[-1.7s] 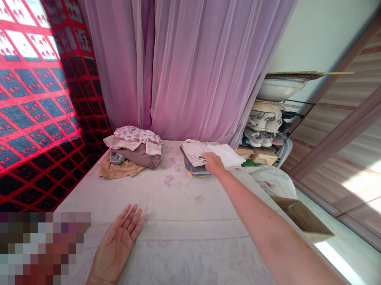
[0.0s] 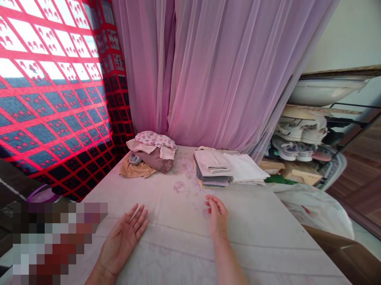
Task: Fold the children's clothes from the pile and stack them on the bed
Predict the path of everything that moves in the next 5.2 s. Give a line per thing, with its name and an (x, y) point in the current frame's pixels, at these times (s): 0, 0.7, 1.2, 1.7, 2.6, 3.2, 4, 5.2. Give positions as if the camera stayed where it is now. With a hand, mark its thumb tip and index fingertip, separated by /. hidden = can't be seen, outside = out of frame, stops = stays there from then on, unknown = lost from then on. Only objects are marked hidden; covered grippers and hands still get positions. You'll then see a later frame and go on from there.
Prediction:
white heart-print shorts: (155, 139) (155, 139) (157, 139) (163, 162) (172, 207) (174, 214) (167, 235) (160, 222)
left hand: (129, 215)/(137, 202) (158, 163)/(158, 165) (167, 150)/(164, 147) (168, 177)/(168, 181) (159, 236)/(159, 217) (155, 236)/(161, 224) (127, 216)/(136, 222) (118, 226)/(124, 229)
right hand: (209, 199)/(207, 197) (210, 198)/(208, 197) (207, 198)/(204, 199) (204, 198)/(201, 199) (202, 228)/(198, 219) (201, 231)/(200, 223) (204, 210)/(205, 214) (213, 213)/(208, 209)

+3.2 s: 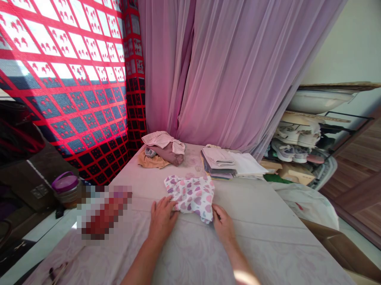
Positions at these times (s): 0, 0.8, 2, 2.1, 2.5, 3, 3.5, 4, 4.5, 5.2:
white heart-print shorts: (190, 195) (188, 207) (182, 198) (182, 203) (181, 207) (181, 208) (183, 212) (182, 212) (184, 201) (180, 196)
left hand: (174, 213)/(177, 204) (155, 192)/(160, 199) (147, 201)/(150, 204) (143, 204)/(148, 208) (147, 205)/(149, 214) (153, 213)/(154, 204) (157, 216)/(154, 228) (153, 205)/(151, 197) (162, 179)/(162, 173) (152, 204)/(148, 200)
right hand: (212, 209)/(210, 204) (215, 192)/(215, 197) (223, 193)/(218, 193) (220, 197)/(213, 201) (214, 197)/(211, 196) (205, 188)/(203, 188) (223, 197)/(221, 195) (206, 181)/(208, 175) (211, 174)/(207, 169) (214, 220)/(208, 211)

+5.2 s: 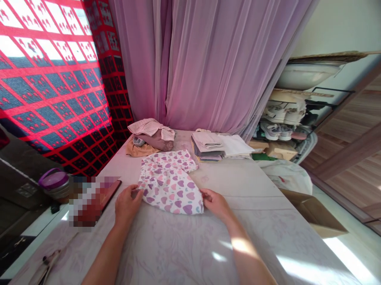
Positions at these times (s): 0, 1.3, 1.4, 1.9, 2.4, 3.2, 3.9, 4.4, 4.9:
left hand: (141, 191)/(138, 188) (161, 202)/(163, 190) (163, 204)/(165, 192) (161, 202)/(164, 194) (161, 202)/(162, 197) (158, 200)/(159, 198) (157, 200)/(159, 196) (158, 202)/(153, 188) (158, 203)/(148, 185)
right hand: (203, 199)/(198, 192) (206, 193)/(201, 191) (209, 193)/(204, 191) (208, 189)/(203, 186) (180, 193)/(175, 188) (182, 192)/(182, 197) (181, 194)/(179, 186) (176, 196)/(180, 182) (175, 200)/(177, 186)

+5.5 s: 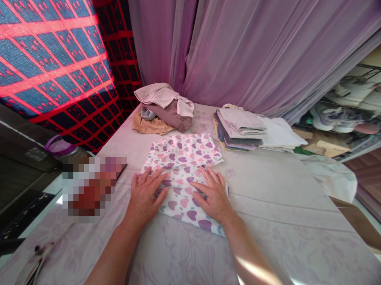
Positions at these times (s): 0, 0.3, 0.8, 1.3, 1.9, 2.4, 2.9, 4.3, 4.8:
white heart-print shorts: (182, 176) (182, 176) (182, 177) (183, 177) (182, 176) (182, 177) (182, 176) (186, 179) (187, 182)
left hand: (164, 188)/(167, 176) (166, 190)/(168, 182) (167, 190)/(168, 183) (167, 190)/(169, 185) (167, 191)/(170, 185) (163, 192)/(165, 190) (161, 193)/(161, 196) (147, 178)/(143, 178) (146, 181)/(153, 176)
right hand: (194, 192)/(190, 185) (195, 192)/(192, 188) (195, 193)/(195, 190) (196, 190)/(200, 197) (198, 189)/(203, 200) (197, 188)/(202, 198) (202, 209)/(202, 212) (229, 184)/(226, 186) (231, 190)/(232, 185)

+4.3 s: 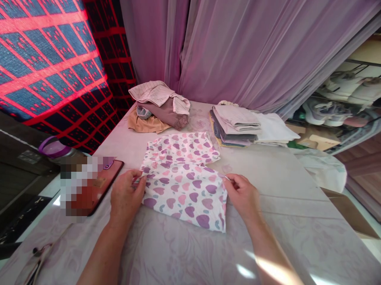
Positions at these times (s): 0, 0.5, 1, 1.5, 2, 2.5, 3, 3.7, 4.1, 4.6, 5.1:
left hand: (144, 177)/(141, 177) (144, 180)/(150, 175) (144, 185)/(155, 181) (145, 187)/(155, 182) (145, 190)/(156, 184) (146, 192)/(158, 184) (146, 194)/(158, 184) (142, 183)/(144, 177) (143, 181)/(142, 184) (137, 178)/(139, 179) (141, 178)/(143, 169)
right hand: (225, 179)/(223, 181) (228, 184)/(229, 180) (227, 189)/(224, 187) (211, 176)/(205, 173) (181, 170)/(165, 168) (180, 169)/(167, 166) (180, 169)/(168, 166) (159, 150)/(154, 145) (154, 147)/(152, 147) (150, 142)/(149, 142) (190, 141)/(187, 138)

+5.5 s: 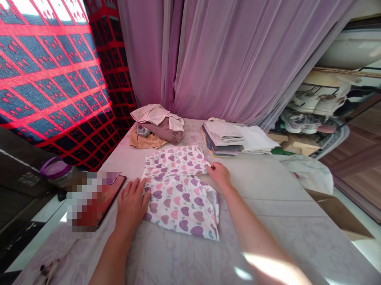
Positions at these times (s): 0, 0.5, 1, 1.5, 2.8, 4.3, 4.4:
left hand: (147, 191)/(146, 179) (147, 189)/(145, 179) (147, 189)/(144, 180) (148, 190)/(145, 180) (206, 192)/(212, 184) (215, 204)/(216, 209) (216, 207)/(219, 212)
right hand: (207, 166)/(209, 170) (221, 192)/(213, 184) (216, 188)/(209, 186) (217, 188)/(211, 182) (217, 185)/(212, 182) (215, 187)/(210, 187) (216, 187)/(211, 188)

